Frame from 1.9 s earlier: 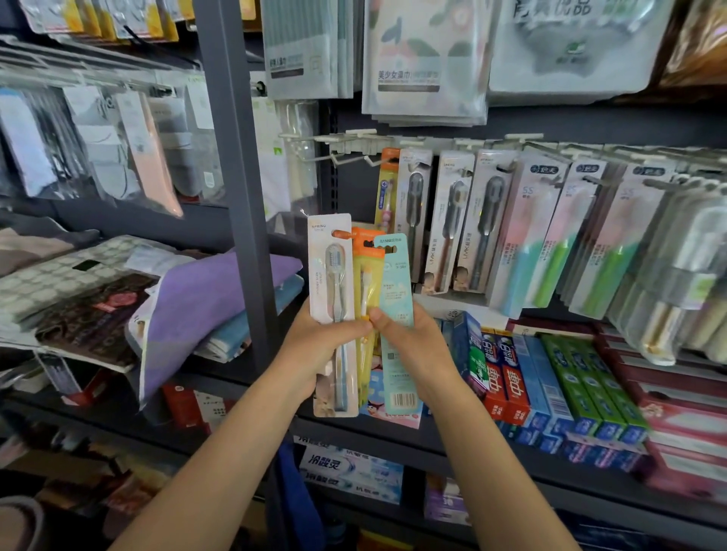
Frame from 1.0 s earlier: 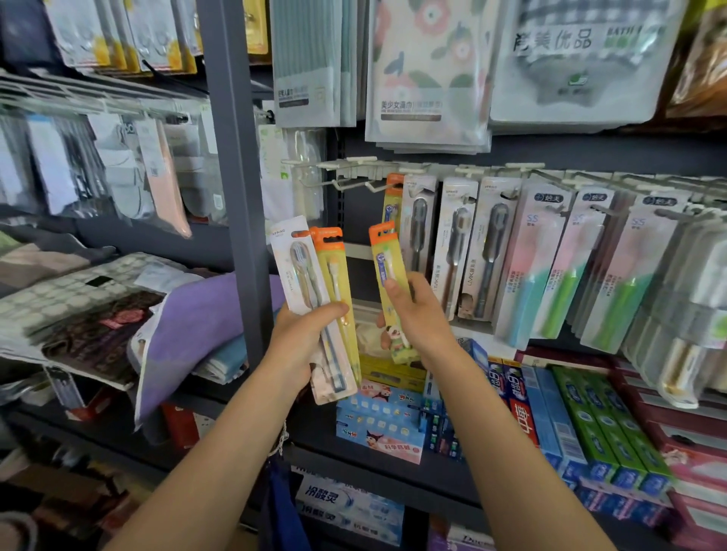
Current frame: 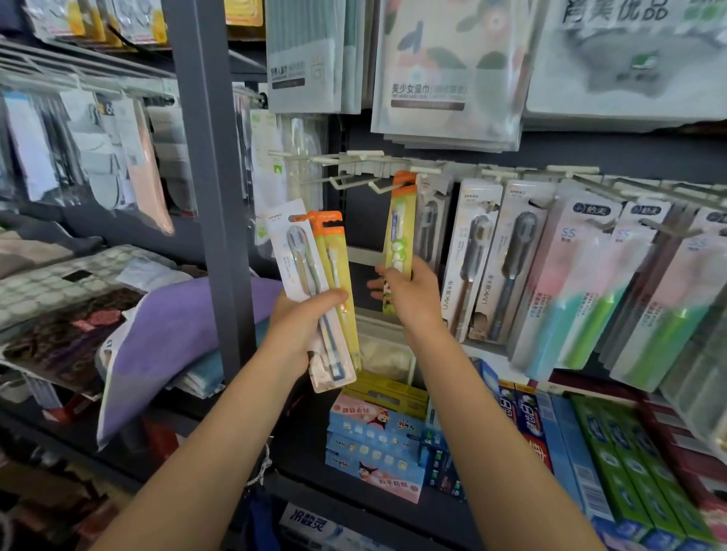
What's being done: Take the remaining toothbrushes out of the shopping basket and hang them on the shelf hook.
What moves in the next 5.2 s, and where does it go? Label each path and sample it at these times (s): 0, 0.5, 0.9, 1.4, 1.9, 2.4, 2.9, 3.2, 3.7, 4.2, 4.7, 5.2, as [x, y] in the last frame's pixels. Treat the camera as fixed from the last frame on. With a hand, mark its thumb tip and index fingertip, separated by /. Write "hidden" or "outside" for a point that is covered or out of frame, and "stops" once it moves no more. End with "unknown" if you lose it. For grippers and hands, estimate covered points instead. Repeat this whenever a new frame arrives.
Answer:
white pack with gray toothbrush: [311, 295] [313, 304] [305, 306] [295, 298] [296, 296] [295, 300] [295, 311] [296, 315] [295, 317] [297, 312] [299, 298] [298, 301]
yellow kids' toothbrush pack, orange brush: [336, 278] [338, 288] [335, 298] [340, 252] [352, 224] stops
yellow kids' toothbrush pack, orange brush: hidden hidden hidden hidden hidden hidden hidden [329, 304] [340, 322] [353, 272] [372, 235] [370, 231]
yellow kids' toothbrush pack, pink brush: hidden hidden hidden hidden hidden hidden hidden hidden [294, 259] [294, 254] [300, 243] [299, 249]
left hand: [344, 292]/[334, 274] [344, 303]/[335, 283] [339, 302]/[331, 282] [325, 288]/[318, 281] [326, 285]/[319, 279] [322, 290]/[309, 282] [327, 307]/[318, 293] [328, 312]/[323, 298] [329, 317]/[322, 300] [328, 305]/[317, 292] [333, 292]/[322, 281] [330, 294]/[322, 285]
right hand: [389, 269]/[385, 263] [385, 300]/[370, 319] [341, 329]/[342, 338] [351, 281]/[346, 281] [351, 256]/[347, 258] [340, 277]/[327, 295] [330, 313]/[330, 318] [330, 321]/[333, 321] [339, 329]/[335, 334] [354, 289]/[352, 281] [369, 248]/[363, 254] [357, 282]/[350, 293]

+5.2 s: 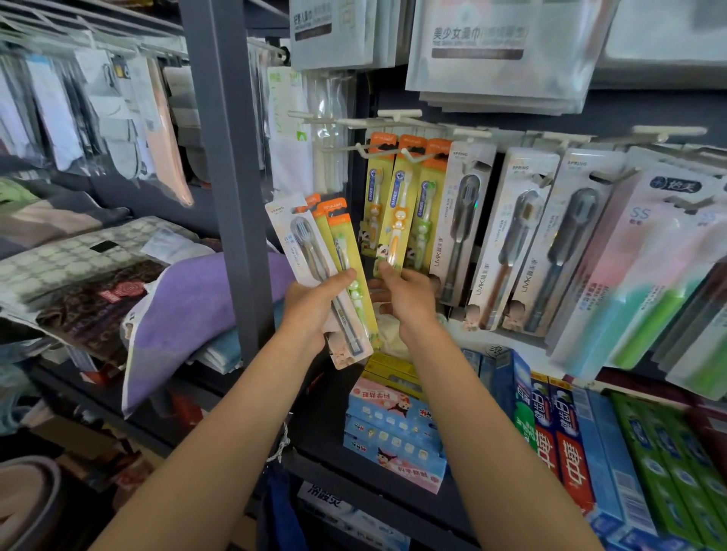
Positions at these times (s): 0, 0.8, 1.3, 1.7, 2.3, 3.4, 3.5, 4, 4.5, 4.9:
white pack with gray toothbrush: [319, 281] [316, 292] [317, 285] [327, 278] [331, 279] [337, 285] [343, 288] [405, 283] [450, 267] [458, 252]
yellow kids' toothbrush pack, green brush: [352, 269] [364, 268] [375, 218] [379, 205] [373, 199] stops
yellow kids' toothbrush pack, pink brush: [321, 225] [320, 248] [320, 247] [327, 243] [355, 247] [398, 209] stops
left hand: [353, 274]/[345, 265] [343, 273]/[341, 275] [335, 272]/[335, 273] [343, 268]/[337, 260] [351, 272]/[350, 257] [343, 268]/[353, 264] [352, 276]/[357, 269] [393, 293]/[401, 284] [441, 283]/[447, 274] [443, 262]/[436, 252]
right hand: [382, 263]/[374, 274] [369, 282]/[366, 284] [376, 244]/[369, 234] [368, 258]/[366, 264] [361, 282]/[358, 288] [386, 273]/[384, 292] [386, 286]/[390, 300] [404, 307]/[408, 302] [468, 277]/[462, 257] [454, 313]/[447, 325]

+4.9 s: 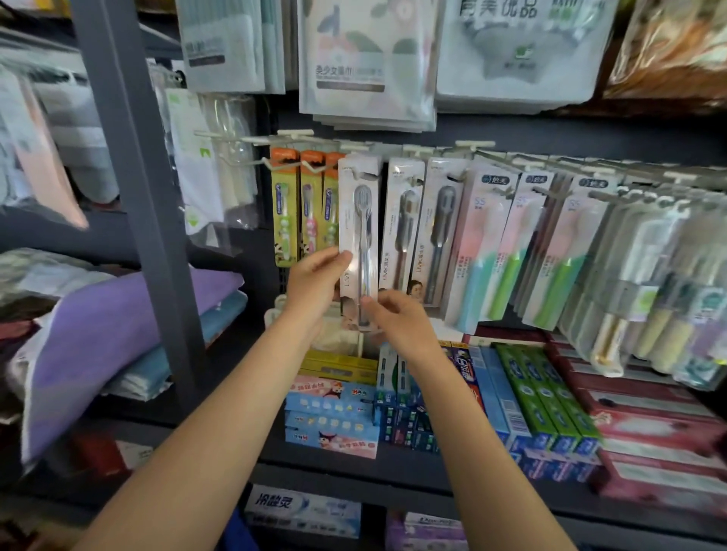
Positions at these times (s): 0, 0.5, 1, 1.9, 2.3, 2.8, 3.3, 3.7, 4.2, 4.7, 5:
white pack with gray toothbrush: [359, 241] [360, 230] [374, 240] stops
left hand: [351, 253]/[345, 246] [349, 282]/[346, 289] [357, 417]/[363, 412] outside unknown
right hand: [366, 295]/[362, 306] [356, 289]/[352, 313] [408, 409]/[408, 415] outside unknown

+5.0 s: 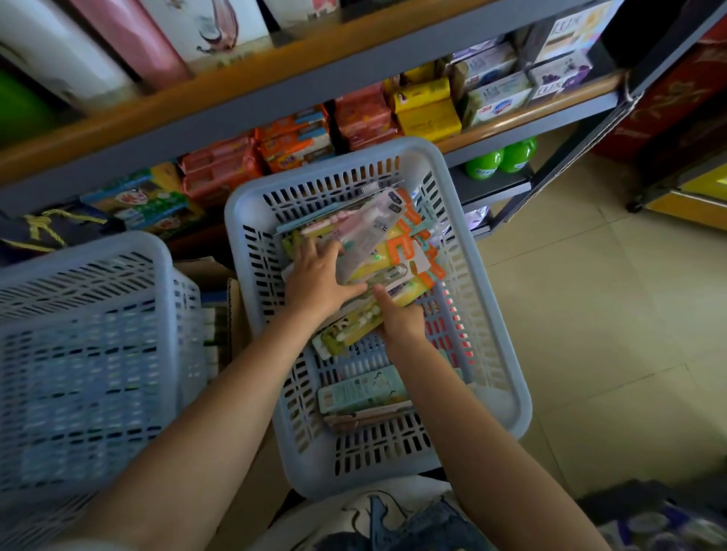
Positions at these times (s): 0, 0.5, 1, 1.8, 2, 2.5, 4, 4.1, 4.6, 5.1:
white pack with gray toothbrush: [375, 290] [366, 316] [352, 300] outside outside outside hidden hidden hidden hidden
yellow kids' toothbrush pack, green brush: hidden [354, 298] [327, 291] outside outside outside hidden hidden hidden hidden
pink pack with green toothbrush: [354, 241] [353, 270] [294, 266] outside outside outside hidden hidden hidden hidden
left hand: [367, 284]/[338, 256] [370, 306]/[358, 289] [369, 292]/[337, 272] outside unknown
right hand: [368, 279]/[392, 302] [364, 279]/[374, 289] [361, 278]/[367, 271] outside outside unknown

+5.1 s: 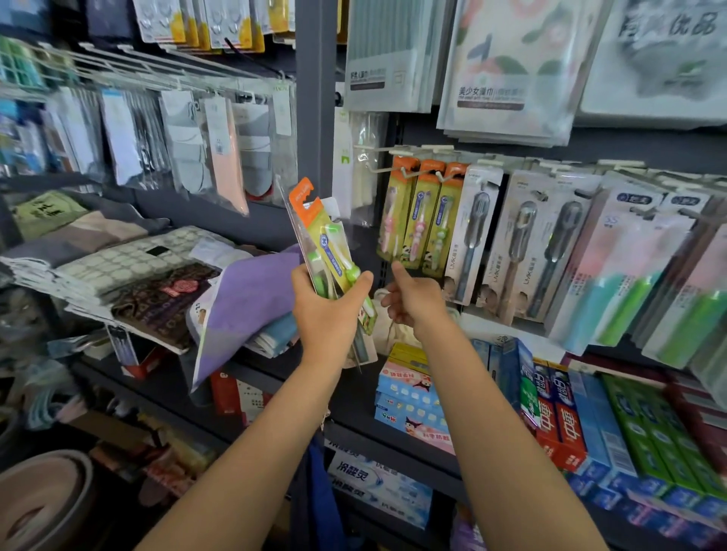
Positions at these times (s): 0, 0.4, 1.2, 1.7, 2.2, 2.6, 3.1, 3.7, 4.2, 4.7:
yellow kids' toothbrush pack, green brush: [333, 255] [342, 252] [434, 228] [426, 221] [431, 217] [429, 218] [432, 212] stops
white pack with gray toothbrush: [360, 339] [359, 343] [389, 307] [390, 286] [388, 288] [389, 288] [405, 285] [450, 263] [491, 253] [477, 245]
yellow kids' toothbrush pack, green brush: hidden hidden [377, 301] [379, 285] [379, 283] [378, 284] [379, 284] [388, 285] [428, 298] [427, 310]
pink pack with green toothbrush: [312, 264] [319, 266] [363, 272] [361, 261] [359, 269] [356, 272] [355, 262] [366, 272] [400, 281] [395, 290]
left hand: [368, 277]/[335, 268] [379, 271]/[348, 259] [396, 274]/[387, 266] [391, 260]/[388, 255] [386, 267]/[386, 262] [389, 281]/[387, 266] [391, 280]/[392, 266] [385, 248]/[394, 275] [435, 271]/[430, 272] [430, 289]/[419, 284]
right hand: [393, 263]/[385, 291] [370, 312]/[367, 301] [438, 260]/[432, 254] [419, 251]/[406, 287] [415, 259]/[409, 269] [413, 272]/[403, 293] [400, 293]/[397, 292] [447, 283]/[447, 268] [493, 270]/[492, 263] [454, 303]/[451, 316]

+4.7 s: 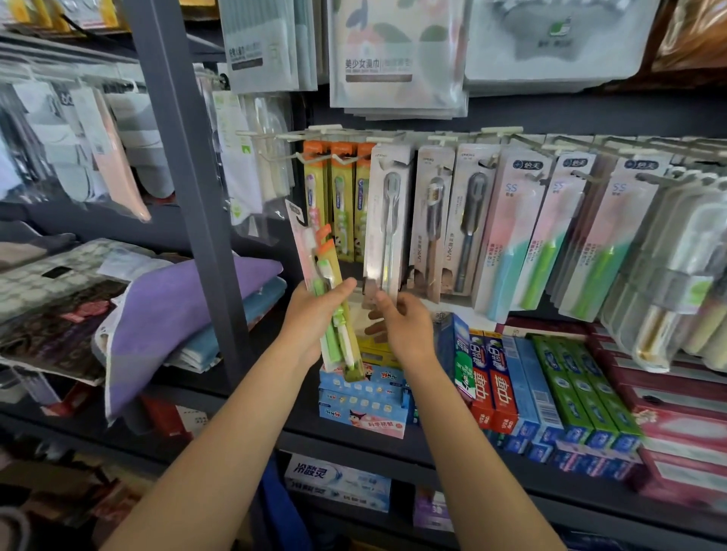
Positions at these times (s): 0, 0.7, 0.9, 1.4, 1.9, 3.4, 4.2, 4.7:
white pack with gray toothbrush: [386, 227] [382, 213] stops
yellow kids' toothbrush pack, green brush: [340, 303] [325, 289] [340, 257] [344, 214] [347, 214] [345, 203] stops
pink pack with green toothbrush: [316, 284] [298, 280] [286, 284] [296, 272] [299, 264] [351, 296] [437, 266] [436, 257]
left hand: [351, 278]/[341, 274] [327, 275]/[323, 268] [303, 267]/[306, 273] [308, 254]/[305, 258] [311, 248]/[308, 251] [357, 300]/[364, 297] [435, 275]/[439, 259] [433, 255]/[440, 248]
right hand: [379, 290]/[377, 303] [340, 319]/[336, 326] [353, 286]/[350, 291] [353, 251]/[353, 250] [354, 251]/[347, 251] [357, 311]/[352, 312] [441, 284]/[444, 268] [440, 265]/[444, 257]

